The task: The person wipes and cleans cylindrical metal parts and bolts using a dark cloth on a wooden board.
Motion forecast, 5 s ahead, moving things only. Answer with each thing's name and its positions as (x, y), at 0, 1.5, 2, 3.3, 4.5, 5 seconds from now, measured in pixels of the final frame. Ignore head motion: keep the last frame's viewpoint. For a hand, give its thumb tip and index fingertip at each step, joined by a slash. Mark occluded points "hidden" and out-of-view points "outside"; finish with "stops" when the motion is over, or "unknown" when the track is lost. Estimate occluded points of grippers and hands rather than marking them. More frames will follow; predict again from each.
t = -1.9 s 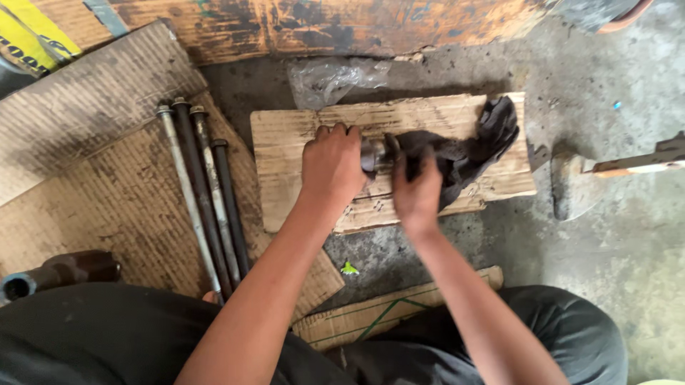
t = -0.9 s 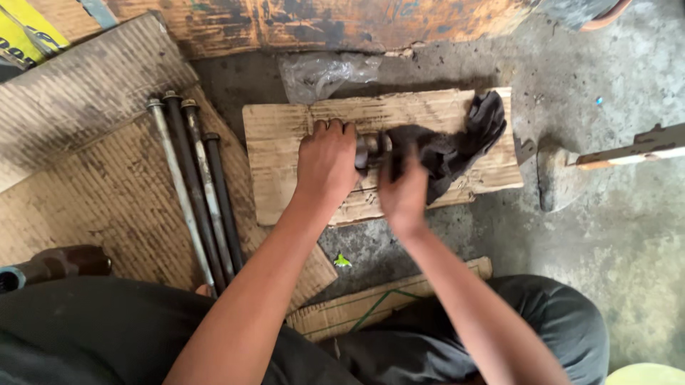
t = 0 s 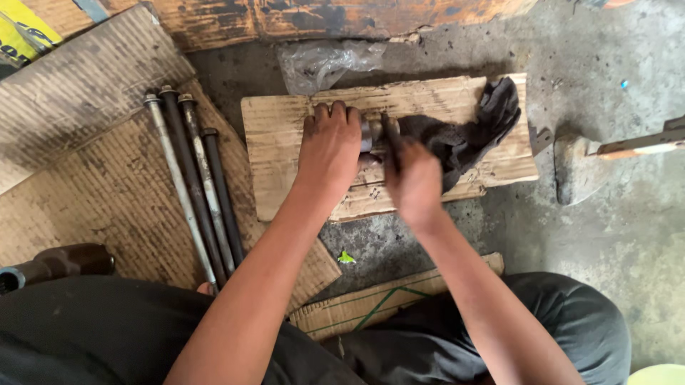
cylindrical metal part: (368, 134) (368, 139) (371, 135) (383, 146) (373, 135) (376, 142)
small dark scraping tool: (390, 141) (397, 136) (401, 133) (405, 134) (406, 149) (402, 143)
left hand: (368, 162)/(350, 120) (367, 169)/(351, 124) (361, 165)/(354, 121) (362, 175)/(366, 140) (363, 149)/(355, 104) (357, 154)/(357, 115)
right hand: (388, 149)/(385, 120) (395, 143)/(392, 117) (397, 142)/(389, 117) (406, 136)/(403, 113) (400, 148)/(401, 130) (402, 144)/(397, 119)

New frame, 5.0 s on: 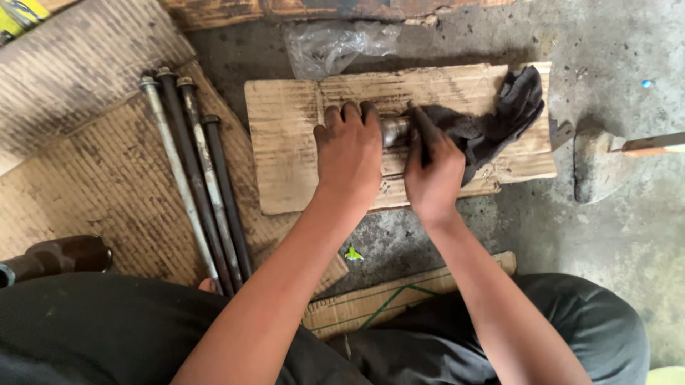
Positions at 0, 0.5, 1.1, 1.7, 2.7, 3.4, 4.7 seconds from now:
small dark scraping tool: (418, 133) (412, 128) (417, 126) (408, 159) (420, 128) (399, 146) (408, 141)
left hand: (368, 144)/(371, 102) (363, 156)/(363, 123) (362, 157)/(365, 122) (365, 149)/(371, 119) (364, 158)/(366, 122) (367, 157)/(369, 118) (373, 167)/(370, 108)
right hand: (418, 134)/(414, 107) (413, 142)/(404, 111) (417, 150)/(406, 121) (407, 156)/(402, 128) (423, 146)/(411, 114) (404, 153)/(399, 121) (408, 142)/(406, 111)

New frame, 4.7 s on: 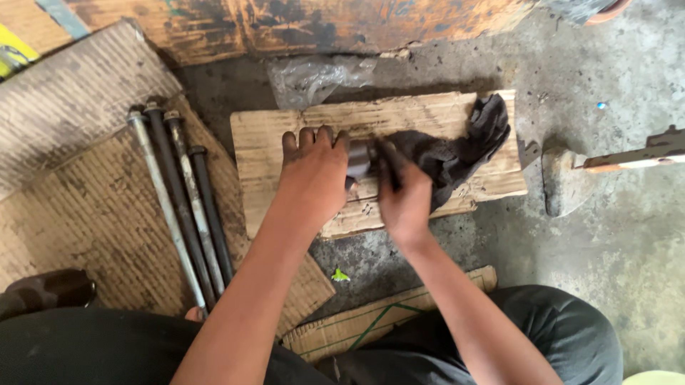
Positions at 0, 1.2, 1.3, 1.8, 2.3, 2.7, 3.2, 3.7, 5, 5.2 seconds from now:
left hand: (353, 187)/(348, 132) (336, 169)/(339, 134) (334, 174)/(335, 137) (339, 185)/(337, 144) (337, 175)/(342, 143) (343, 168)/(341, 142) (340, 174)/(340, 145) (343, 176)/(340, 149) (351, 183)/(342, 145) (351, 182)/(341, 146)

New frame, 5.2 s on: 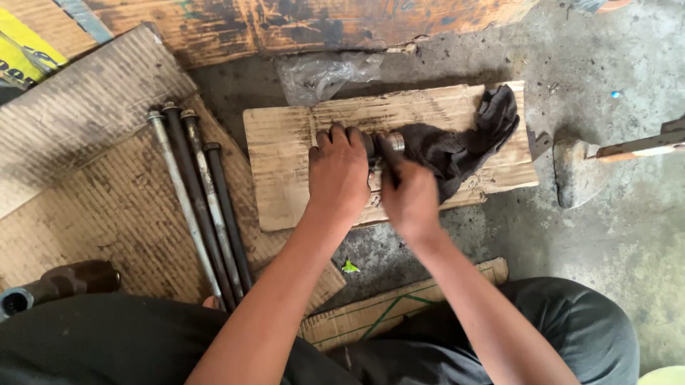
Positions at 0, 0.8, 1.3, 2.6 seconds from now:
right hand: (392, 164)/(384, 133) (389, 170)/(386, 155) (387, 169)/(386, 145) (381, 157)/(382, 135)

